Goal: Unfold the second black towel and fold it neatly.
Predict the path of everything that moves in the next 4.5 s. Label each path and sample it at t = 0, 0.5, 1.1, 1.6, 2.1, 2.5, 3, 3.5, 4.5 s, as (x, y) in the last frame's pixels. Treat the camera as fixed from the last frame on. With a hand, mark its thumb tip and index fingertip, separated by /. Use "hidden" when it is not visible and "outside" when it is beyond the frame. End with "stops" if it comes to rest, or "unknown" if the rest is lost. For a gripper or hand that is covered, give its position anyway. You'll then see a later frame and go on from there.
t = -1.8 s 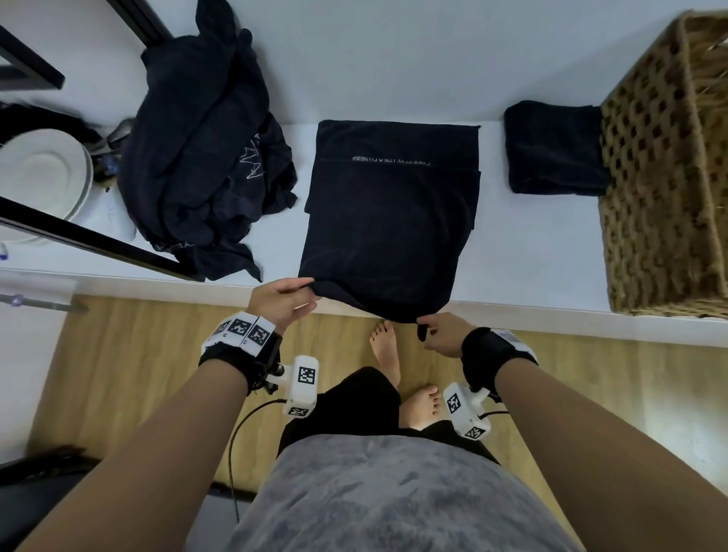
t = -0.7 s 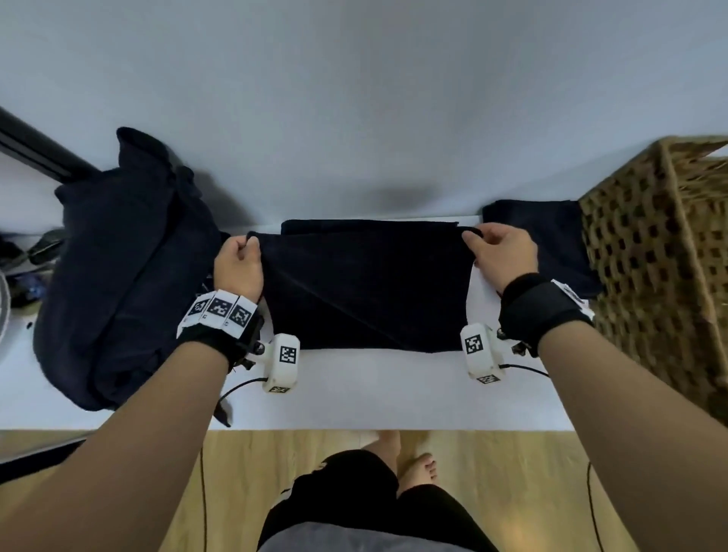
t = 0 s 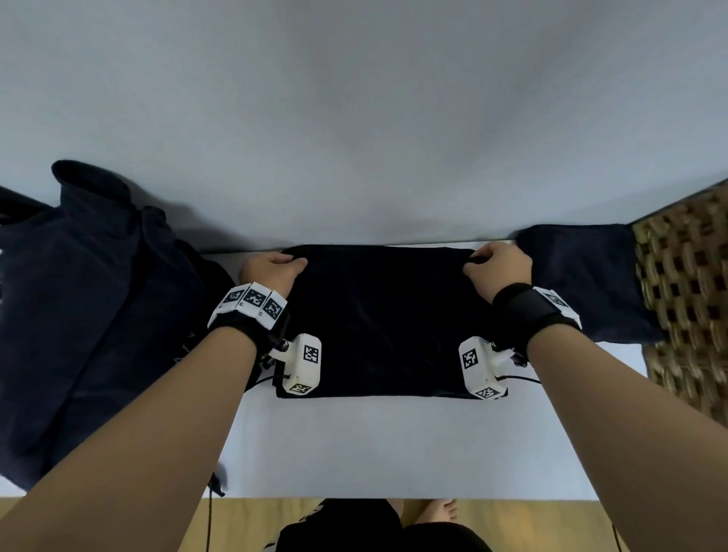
black towel with white logo: (387, 321) (382, 329) (451, 441) outside outside (476, 421) (414, 415) (400, 384) (394, 361)
left hand: (304, 258)/(296, 258) (284, 280)/(280, 286) (248, 412)/(242, 411) unknown
right hand: (472, 266)/(471, 261) (465, 266)/(471, 265) (654, 382)/(690, 360) outside outside outside (573, 453)/(565, 450) (536, 445)/(520, 429) (472, 303)/(492, 267)

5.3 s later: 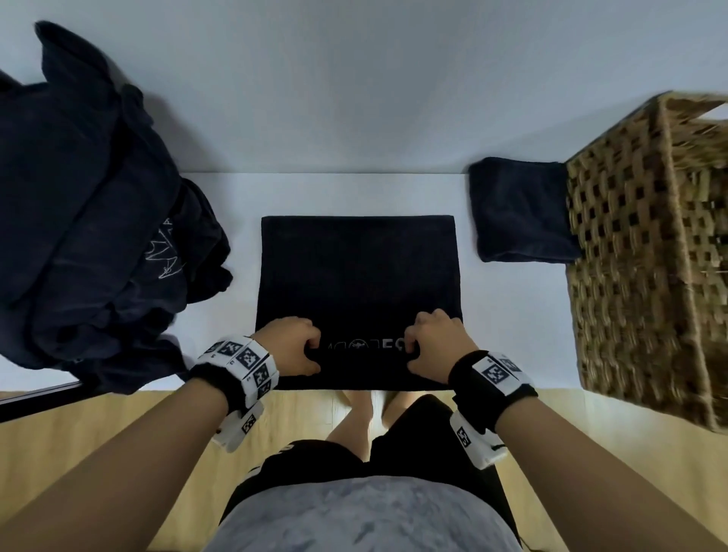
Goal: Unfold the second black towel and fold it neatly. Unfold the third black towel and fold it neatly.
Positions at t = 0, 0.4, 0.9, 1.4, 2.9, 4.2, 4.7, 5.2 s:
black towel with white logo: (359, 298) (358, 280) (357, 267) (360, 262) (357, 313) (551, 197) (540, 201) (552, 207)
left hand: (321, 368)/(313, 353) (281, 281)/(281, 272) (273, 249)/(263, 243) (272, 238)/(264, 233) (315, 310)/(313, 297) (512, 204)/(483, 172) (508, 224)/(490, 179) (458, 216)/(450, 189)
right hand: (408, 360)/(408, 350) (435, 279)/(435, 268) (443, 244)/(453, 235) (448, 254)/(462, 242) (383, 300)/(381, 301) (584, 197)/(604, 176) (531, 244)/(549, 205) (496, 225)/(490, 203)

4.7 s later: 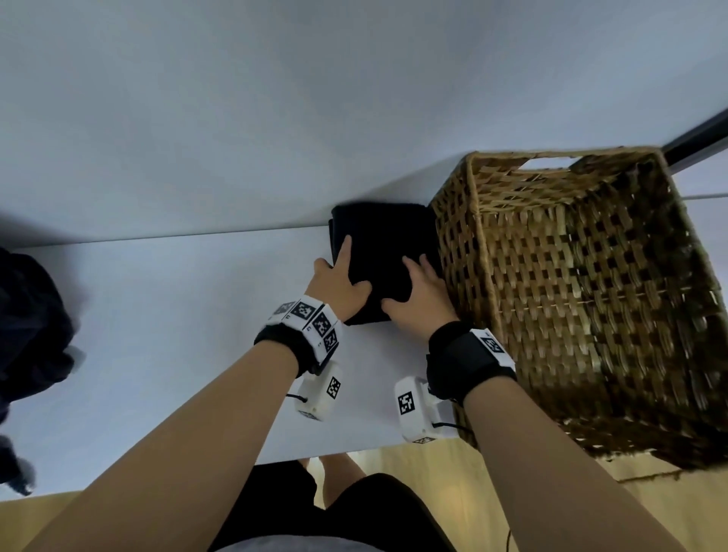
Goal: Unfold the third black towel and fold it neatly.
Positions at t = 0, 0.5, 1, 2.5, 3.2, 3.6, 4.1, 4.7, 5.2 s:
black towel with white logo: outside outside outside (129, 382) outside outside (154, 518) (174, 409) (242, 361)
left hand: (365, 279)/(346, 233) (291, 285)/(289, 254) outside outside unknown
right hand: (384, 299)/(405, 255) (327, 292)/(326, 267) outside outside unknown

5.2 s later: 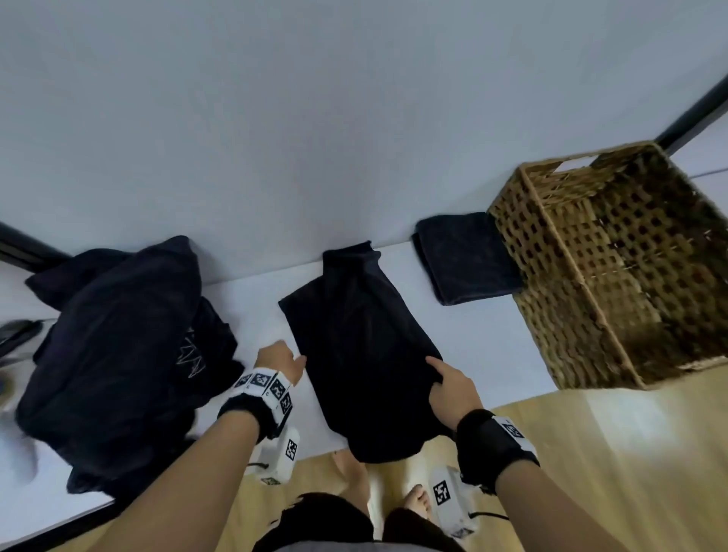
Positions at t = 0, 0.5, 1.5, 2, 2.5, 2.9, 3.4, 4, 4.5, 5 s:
black towel with white logo: (366, 353) (370, 354) (362, 383) (366, 371) (353, 361) (350, 362) (341, 351) (345, 353) (344, 349) (343, 345)
left hand: (303, 352)/(292, 367) (319, 380)/(311, 399) (289, 419)/(294, 404) (314, 459)/(307, 433) (288, 445)/(291, 424) (300, 364)/(296, 353) (258, 283)/(258, 270) (309, 374)/(300, 323) (306, 365)/(292, 311) (304, 348)/(289, 310)
right hand: (441, 385)/(426, 358) (443, 402)/(437, 366) (463, 418)/(440, 407) (454, 427)/(439, 418) (426, 396)/(420, 379) (383, 385)/(382, 350) (383, 381)/(381, 349) (385, 316)/(396, 287) (378, 374)/(384, 324) (392, 360)/(392, 333)

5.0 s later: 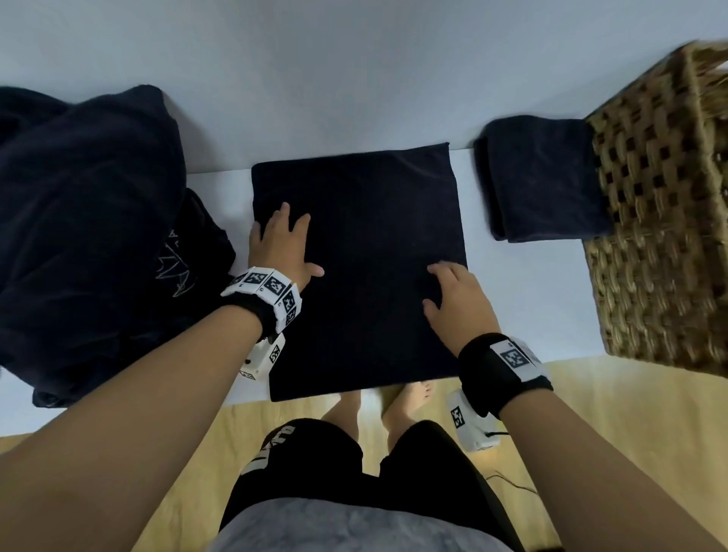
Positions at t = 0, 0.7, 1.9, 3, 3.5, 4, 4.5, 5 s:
black towel with white logo: (364, 271) (366, 262) (374, 302) (366, 276) (370, 288) (376, 308) (376, 266) (363, 238)
left hand: (318, 270)/(302, 219) (299, 368)/(309, 359) (239, 305)/(245, 296) (281, 408)/(273, 401) (293, 406)/(283, 398) (291, 405)/(277, 413) (268, 386)/(266, 334) (237, 220)/(234, 228)
right hand: (427, 299)/(431, 266) (459, 375)/(463, 373) (500, 277)/(504, 261) (468, 384)/(472, 375) (473, 378)/(475, 389) (504, 370)/(494, 363) (516, 326)/(504, 296) (492, 168)/(478, 190)

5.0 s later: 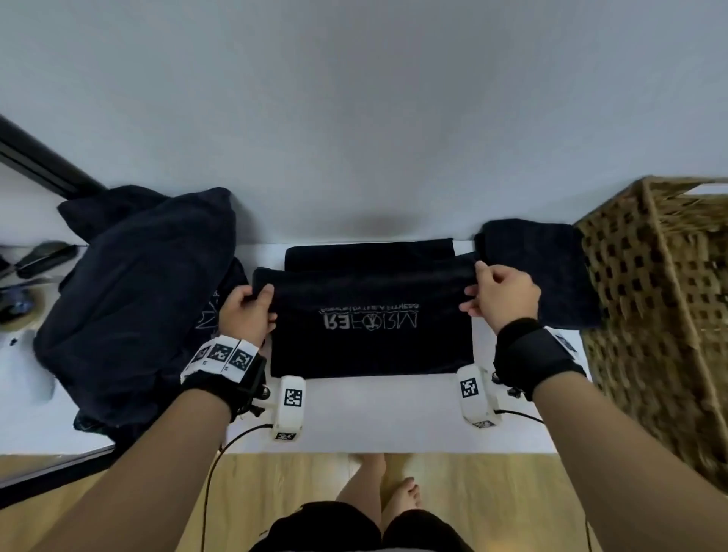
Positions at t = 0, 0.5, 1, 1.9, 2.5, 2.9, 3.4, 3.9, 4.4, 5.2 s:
black towel with white logo: (371, 310) (371, 311) (376, 313) (376, 317) (391, 305) (393, 311) (392, 378) (402, 273) (394, 289) (386, 349)
left hand: (267, 286)/(264, 292) (278, 262)/(278, 256) (297, 256)/(292, 264) (308, 291)/(297, 294) (223, 292)/(221, 301) outside (152, 358)/(121, 348) (208, 255)/(188, 246) (249, 352)/(237, 355) (291, 394)/(299, 396)
right hand: (482, 263)/(471, 279) (453, 245)/(458, 246) (442, 251)/(455, 242) (454, 276)/(467, 280) (573, 285)/(602, 308) outside (699, 334)/(715, 306) (651, 219)/(675, 210) (558, 329)/(569, 324) (486, 364)/(486, 370)

